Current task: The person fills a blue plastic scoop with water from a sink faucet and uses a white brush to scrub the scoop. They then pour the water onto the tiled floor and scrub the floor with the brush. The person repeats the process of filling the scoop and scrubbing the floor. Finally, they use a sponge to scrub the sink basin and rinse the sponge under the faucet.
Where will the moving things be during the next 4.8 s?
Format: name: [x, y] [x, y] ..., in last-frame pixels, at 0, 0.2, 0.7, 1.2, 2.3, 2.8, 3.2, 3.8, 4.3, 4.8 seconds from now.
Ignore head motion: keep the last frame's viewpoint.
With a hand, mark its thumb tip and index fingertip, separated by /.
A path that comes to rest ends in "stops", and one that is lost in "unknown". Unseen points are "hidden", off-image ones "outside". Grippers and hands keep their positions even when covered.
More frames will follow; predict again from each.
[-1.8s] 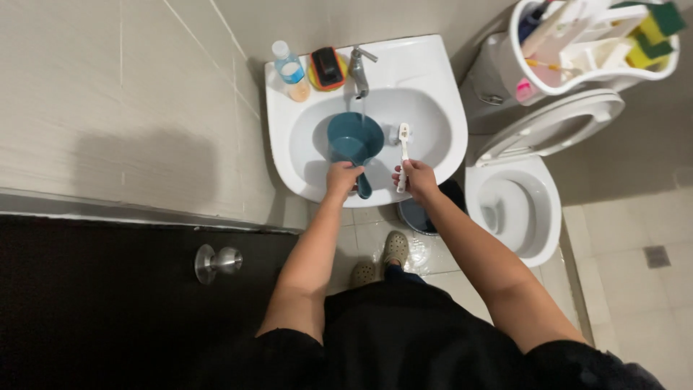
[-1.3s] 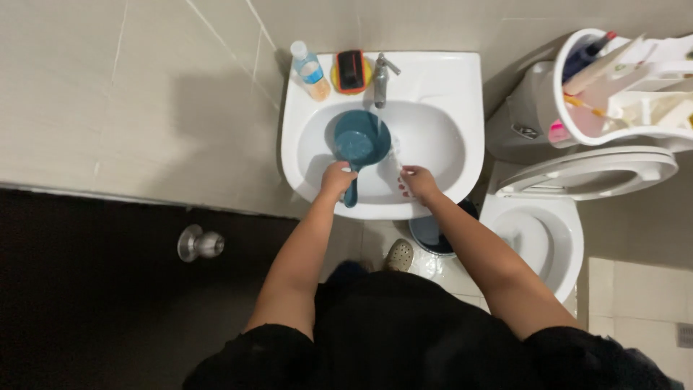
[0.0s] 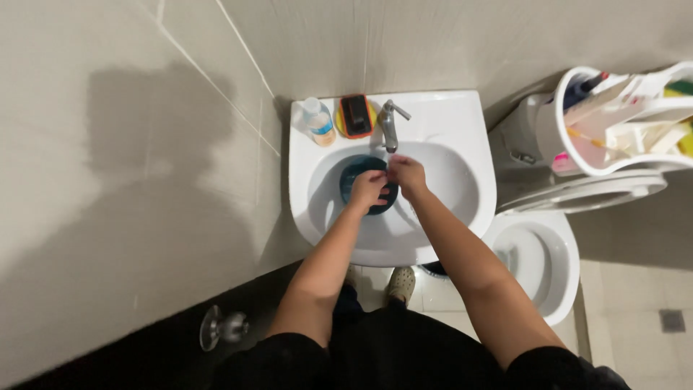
left hand: [387, 177]/[385, 173] [393, 181]/[392, 176] [388, 163]/[385, 162] [396, 188]/[397, 178] [418, 167]/[419, 163] [416, 173]/[416, 168] [431, 177]/[430, 172] [453, 201]/[447, 198] [432, 191]/[431, 175] [427, 198]/[429, 192]
right hand: [392, 163]/[392, 159] [386, 162]/[388, 158] [395, 179]/[396, 175] [398, 200]/[396, 194] [431, 177]/[419, 159] [429, 184]/[415, 158] [445, 186]/[432, 161] [456, 212]/[452, 189] [441, 187]/[443, 177] [421, 195]/[420, 192]

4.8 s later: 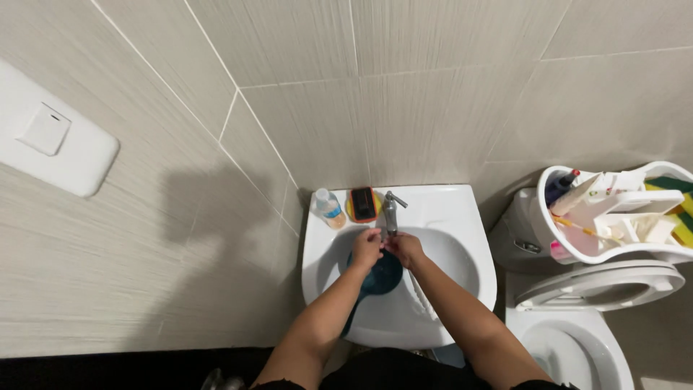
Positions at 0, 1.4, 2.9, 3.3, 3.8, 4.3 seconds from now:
left hand: [380, 235]/[382, 230] [370, 225]/[370, 223] [380, 263]/[383, 257] [361, 258]/[361, 256] [346, 266]/[344, 262] [339, 263]/[340, 257]
right hand: [381, 238]/[381, 236] [376, 233]/[376, 230] [384, 264]/[383, 256] [382, 259]/[379, 255] [355, 268]/[353, 262] [363, 258]/[363, 254]

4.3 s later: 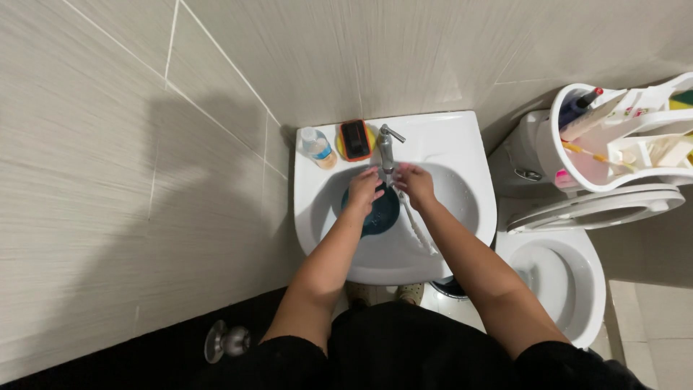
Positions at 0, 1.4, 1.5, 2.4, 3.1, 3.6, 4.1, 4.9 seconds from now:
white scrub brush: [413, 222] [413, 222] [413, 222] [402, 202] [405, 208] [412, 236] stops
right hand: [400, 170]/[400, 166] [403, 175]/[400, 169] [397, 178]/[394, 172] [398, 203]/[401, 199] [401, 177]/[404, 176] [387, 174]/[387, 172] [383, 183]/[383, 175] [390, 183]/[390, 177]

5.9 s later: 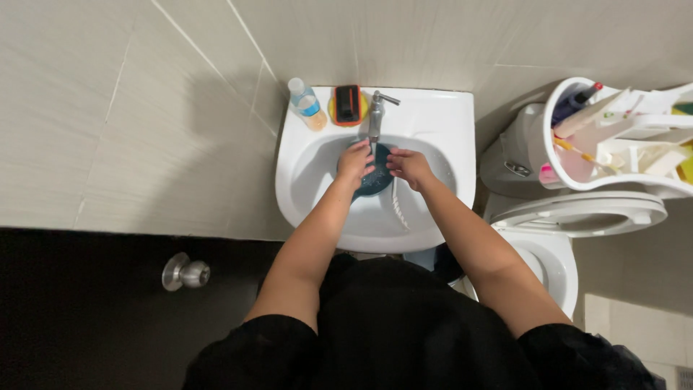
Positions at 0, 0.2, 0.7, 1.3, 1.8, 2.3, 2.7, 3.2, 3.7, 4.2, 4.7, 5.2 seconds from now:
blue plastic scoop: [374, 174] [374, 174] [374, 174] [374, 174] [374, 174] [374, 174] [374, 174] [374, 174] [374, 174] [369, 177] [360, 172] [340, 151]
white scrub brush: [395, 199] [395, 199] [395, 199] [395, 199] [395, 199] [395, 199] [395, 199] [395, 199] [409, 217] [402, 195] [395, 184] [370, 169]
chrome faucet lever: [389, 99] [389, 99] [389, 99] [389, 99] [389, 99] [431, 131] [422, 138] [365, 98] stops
left hand: [369, 146]/[367, 141] [368, 148]/[366, 143] [378, 155]/[370, 149] [386, 171]/[386, 167] [401, 175]/[400, 171] [401, 179]/[400, 175] [401, 177]/[400, 173] [402, 183]/[400, 179] [380, 192]/[378, 189] [362, 195]/[356, 190] [351, 190]/[344, 188] [336, 182]/[327, 167]
right hand: [393, 158]/[393, 152] [396, 160]/[396, 154] [394, 164]/[394, 159] [407, 170]/[408, 164] [428, 153]/[436, 144] [432, 153]/[445, 132] [425, 161]/[428, 145] [423, 194]/[423, 184] [387, 209]/[388, 213] [381, 195]/[382, 203] [384, 200]/[388, 197] [367, 190]/[375, 186]

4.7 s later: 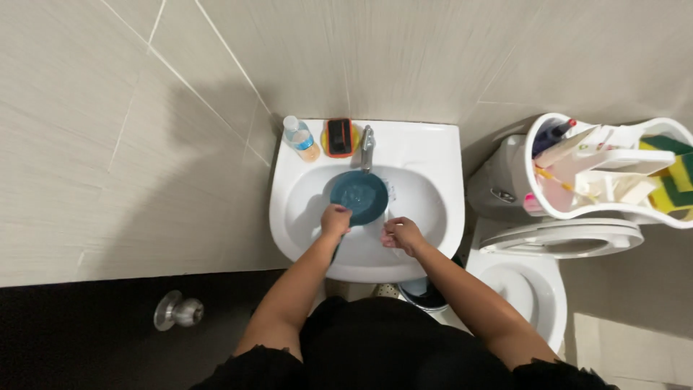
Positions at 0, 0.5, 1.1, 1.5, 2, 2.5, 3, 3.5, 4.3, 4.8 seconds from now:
blue plastic scoop: [357, 200] [293, 153] [234, 175] [231, 208] [334, 212] [391, 177] outside outside outside outside
white scrub brush: [389, 217] [342, 186] [299, 205] [257, 231] [331, 240] [425, 188] outside outside outside outside
left hand: [351, 213]/[346, 210] [337, 204]/[330, 189] [331, 220]/[319, 208] [350, 222]/[345, 231] [385, 236]/[376, 240] [410, 222]/[400, 224] [514, 234]/[503, 238] [638, 343]/[623, 338] outside outside
right hand: [384, 225]/[388, 222] [368, 214]/[378, 210] [362, 228]/[375, 224] [364, 235]/[373, 229] [390, 236]/[399, 229] [437, 218]/[441, 213] [533, 258]/[536, 250] [659, 374]/[659, 371] outside outside

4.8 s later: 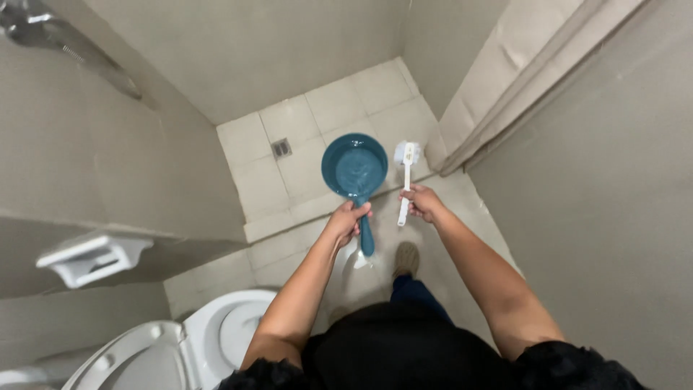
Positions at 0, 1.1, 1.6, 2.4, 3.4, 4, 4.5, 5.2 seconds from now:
blue plastic scoop: [355, 170] [395, 114] [415, 134] [419, 148] [416, 133] [413, 135] [413, 133] [415, 126]
white scrub brush: [407, 181] [423, 131] [440, 144] [463, 158] hidden [442, 153] [446, 133] [449, 130]
left hand: [370, 205]/[367, 209] [396, 142]/[392, 144] [414, 158]/[410, 161] [426, 169]/[422, 173] [428, 150]/[422, 156] [422, 153]/[418, 158] [420, 154]/[418, 158] [420, 146]/[413, 148]
right hand: [399, 193]/[405, 188] [416, 136]/[423, 139] [436, 147]/[440, 149] [460, 163]/[465, 163] [441, 168]/[443, 165] [444, 163]/[445, 164] [444, 136]/[441, 138] [448, 135]/[452, 135]

